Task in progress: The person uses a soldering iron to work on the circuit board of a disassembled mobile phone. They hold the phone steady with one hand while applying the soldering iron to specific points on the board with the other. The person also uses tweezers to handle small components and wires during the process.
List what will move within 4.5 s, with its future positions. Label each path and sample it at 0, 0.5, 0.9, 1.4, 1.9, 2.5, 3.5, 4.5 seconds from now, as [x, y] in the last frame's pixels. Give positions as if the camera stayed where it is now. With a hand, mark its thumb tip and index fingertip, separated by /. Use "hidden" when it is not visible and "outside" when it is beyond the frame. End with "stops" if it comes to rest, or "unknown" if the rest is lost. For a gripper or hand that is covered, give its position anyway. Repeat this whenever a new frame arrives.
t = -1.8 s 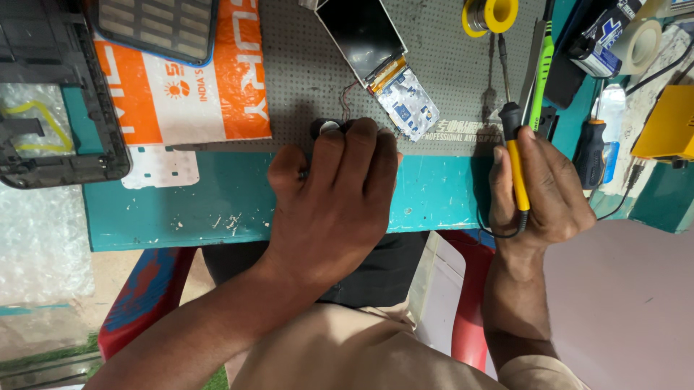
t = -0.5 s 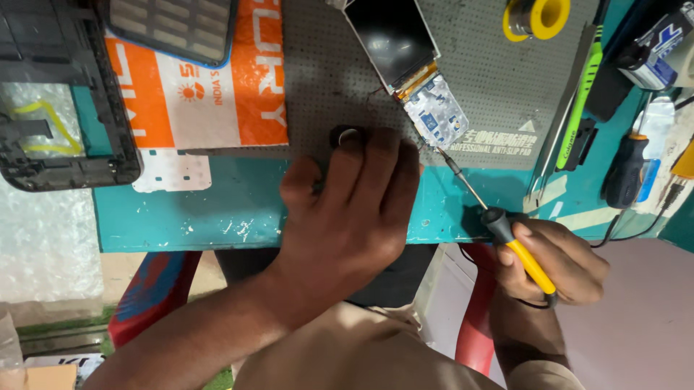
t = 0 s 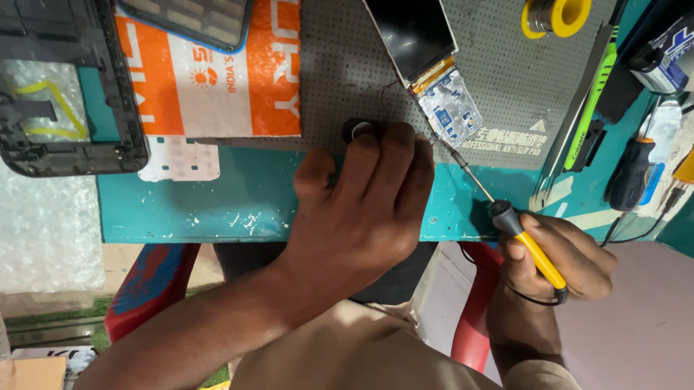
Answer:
left hand: [407, 180]/[410, 143] [403, 181]/[403, 149] stops

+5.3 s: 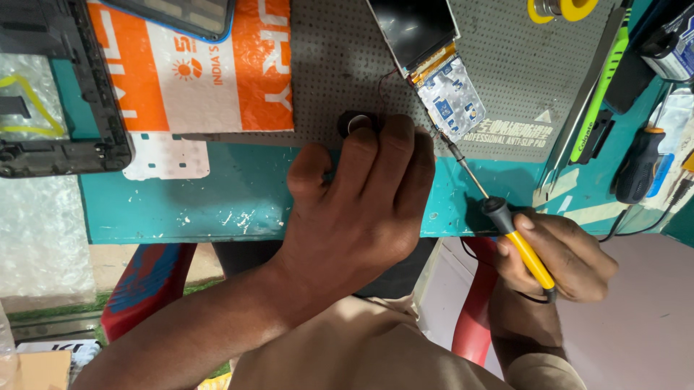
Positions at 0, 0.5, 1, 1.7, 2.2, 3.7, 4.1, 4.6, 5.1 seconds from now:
yellow-handled soldering iron: [501, 219] [505, 222] [521, 222] [514, 219] [514, 221] [500, 224] stops
left hand: [402, 174]/[403, 138] [405, 174]/[406, 140] [408, 176]/[409, 143] [403, 179]/[402, 148] [401, 180]/[402, 150] [393, 178]/[393, 149] stops
right hand: [508, 232]/[527, 217] [509, 236]/[528, 222] [530, 245]/[539, 222] [526, 249]/[533, 220] [524, 247]/[531, 222] [506, 243]/[524, 225] stops

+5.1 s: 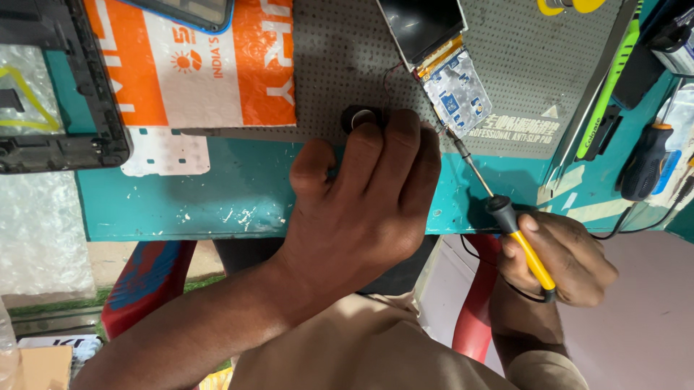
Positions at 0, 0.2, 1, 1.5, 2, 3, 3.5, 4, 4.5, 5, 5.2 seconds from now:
right hand: [511, 236]/[531, 218] [510, 237]/[531, 217] [510, 239]/[528, 220] [507, 240]/[528, 222] [502, 240]/[520, 223] [497, 231]/[516, 223] stops

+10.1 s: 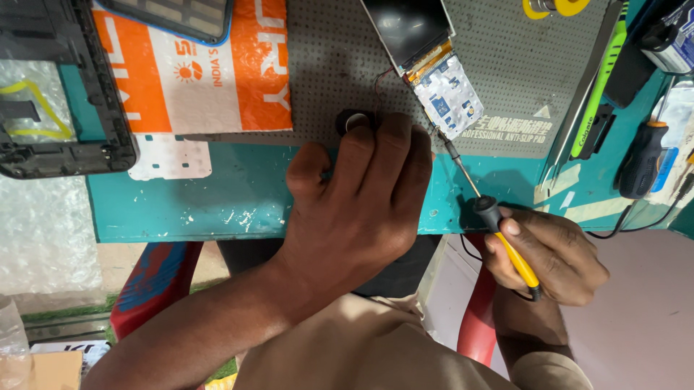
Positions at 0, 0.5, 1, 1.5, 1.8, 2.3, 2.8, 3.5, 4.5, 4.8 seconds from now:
yellow-handled soldering iron: [489, 214] [490, 211] [493, 217] [504, 227] [500, 234] [506, 259] [514, 260] [521, 239] [518, 253] [520, 255]
metal tweezers: [580, 97] [580, 97] [580, 97] [580, 97] [580, 97] [580, 97] [580, 97] [557, 102] [593, 173] [575, 180]
left hand: [400, 173]/[402, 137] [407, 168]/[410, 133] [429, 173]/[424, 156] [435, 189]/[429, 179] [455, 233]/[455, 227] [560, 307]/[547, 274] [542, 289]/[537, 257] [521, 261]/[513, 236] [514, 271]/[512, 249] [513, 275]/[515, 252]
right hand: [495, 229]/[513, 217] [497, 231]/[511, 213] [497, 230]/[517, 218] [501, 238]/[526, 233] [487, 238]/[511, 256] [475, 252]/[483, 264] [487, 272]/[493, 285] [579, 195]/[622, 190] [672, 249]/outside [673, 268]/outside

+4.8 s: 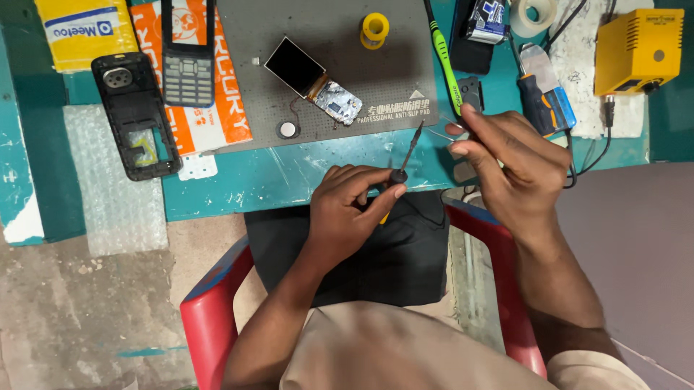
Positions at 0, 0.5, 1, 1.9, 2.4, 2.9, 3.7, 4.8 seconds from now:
metal tweezers: [451, 133] [457, 132] [464, 126] [468, 135] [467, 135] [470, 128] [471, 142] [454, 150]
left hand: [403, 193]/[393, 176] [405, 196]/[397, 178] [405, 196]/[396, 178] [410, 196]/[398, 181] [412, 195]/[397, 182] [411, 196]/[400, 179] [398, 188]/[401, 183] [396, 192]/[406, 191]
right hand: [456, 137]/[461, 111] [460, 133]/[468, 118] [464, 130]/[476, 115] [465, 137]/[480, 120] [464, 137]/[477, 120] [468, 131]/[482, 116] [463, 143]/[482, 126] [455, 151]/[472, 137]

